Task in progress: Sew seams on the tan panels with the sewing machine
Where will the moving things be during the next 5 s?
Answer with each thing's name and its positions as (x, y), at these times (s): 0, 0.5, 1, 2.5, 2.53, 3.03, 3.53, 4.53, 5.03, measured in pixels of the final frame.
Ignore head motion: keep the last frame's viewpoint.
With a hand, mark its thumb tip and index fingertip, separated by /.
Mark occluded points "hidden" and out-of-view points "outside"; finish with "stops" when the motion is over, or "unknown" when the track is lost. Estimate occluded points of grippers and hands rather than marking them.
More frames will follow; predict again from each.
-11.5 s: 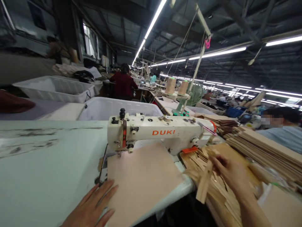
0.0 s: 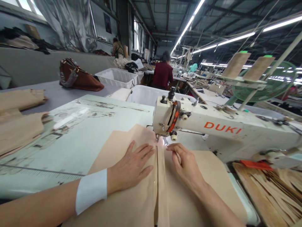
tan panel with angled corners: (201, 186) (201, 179) (200, 176) (195, 160) (195, 160) (200, 170) (202, 176) (206, 193) (204, 186)
tan panel with zipper slot: (124, 180) (128, 170) (127, 169) (131, 156) (131, 156) (129, 162) (124, 181) (120, 187) (118, 184)
tan zipper strip: (156, 185) (159, 176) (159, 174) (158, 162) (158, 162) (159, 169) (158, 174) (156, 187) (160, 182)
left hand: (152, 165)/(157, 151) (155, 170)/(160, 151) (155, 171)/(160, 152) (154, 166)/(160, 145) (154, 166)/(160, 145) (154, 164)/(159, 145) outside/(157, 220) (141, 192)/(163, 179) (130, 207)/(161, 196)
right hand: (170, 157)/(161, 154) (166, 159)/(158, 152) (168, 158)/(157, 150) (167, 152)/(158, 142) stops

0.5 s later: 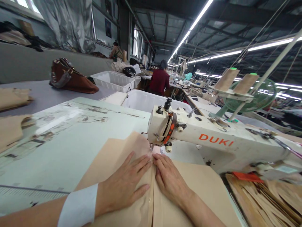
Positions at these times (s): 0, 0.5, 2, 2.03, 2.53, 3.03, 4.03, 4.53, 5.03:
tan panel with angled corners: (196, 195) (194, 192) (190, 174) (189, 173) (194, 185) (196, 193) (201, 214) (199, 205) (201, 212)
tan panel with zipper slot: (118, 186) (116, 184) (122, 169) (122, 169) (119, 177) (112, 202) (105, 215) (103, 211) (102, 215)
tan zipper strip: (152, 192) (152, 191) (152, 175) (152, 175) (152, 184) (151, 190) (148, 207) (152, 201) (150, 206)
left hand: (148, 185)/(154, 163) (147, 187)/(153, 164) (147, 180)/(154, 156) (146, 180)/(154, 156) (146, 178)/(153, 157) outside (130, 221)/(156, 202) outside/(153, 224) outside/(153, 223)
right hand: (160, 172)/(152, 164) (162, 171)/(151, 162) (161, 164)/(152, 152) stops

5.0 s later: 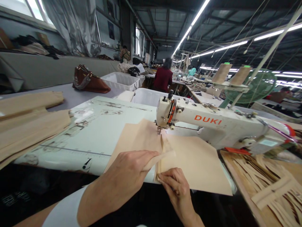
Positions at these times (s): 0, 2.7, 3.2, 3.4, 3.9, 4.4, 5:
tan panel with angled corners: (193, 162) (190, 149) (190, 145) (190, 142) (191, 141) (192, 145) (191, 141)
tan panel with zipper slot: (136, 151) (136, 145) (138, 140) (138, 138) (138, 136) (138, 137) (139, 134)
tan zipper strip: (160, 161) (161, 148) (161, 144) (161, 142) (161, 138) (160, 139) (160, 135)
right hand: (163, 180)/(158, 175) (168, 158)/(157, 151) (167, 150)/(157, 143) (167, 147)/(157, 140) (164, 137)/(162, 134) (164, 132)/(162, 130) (165, 136)/(160, 133)

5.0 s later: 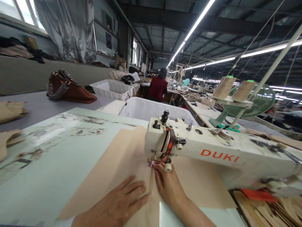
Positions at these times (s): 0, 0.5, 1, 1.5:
tan panel with angled corners: (196, 183) (194, 174) (191, 169) (190, 168)
tan panel with zipper slot: (118, 173) (122, 160) (125, 154) (126, 152)
left hand: outside/(151, 199) (139, 225)/(152, 180) (142, 212)/(154, 173) (142, 203)/(153, 168)

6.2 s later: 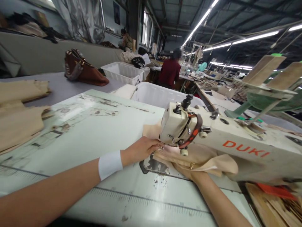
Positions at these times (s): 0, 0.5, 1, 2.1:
left hand: (159, 146)/(164, 148) (157, 147)/(162, 149) (154, 160)/(161, 153) (152, 170)/(163, 157)

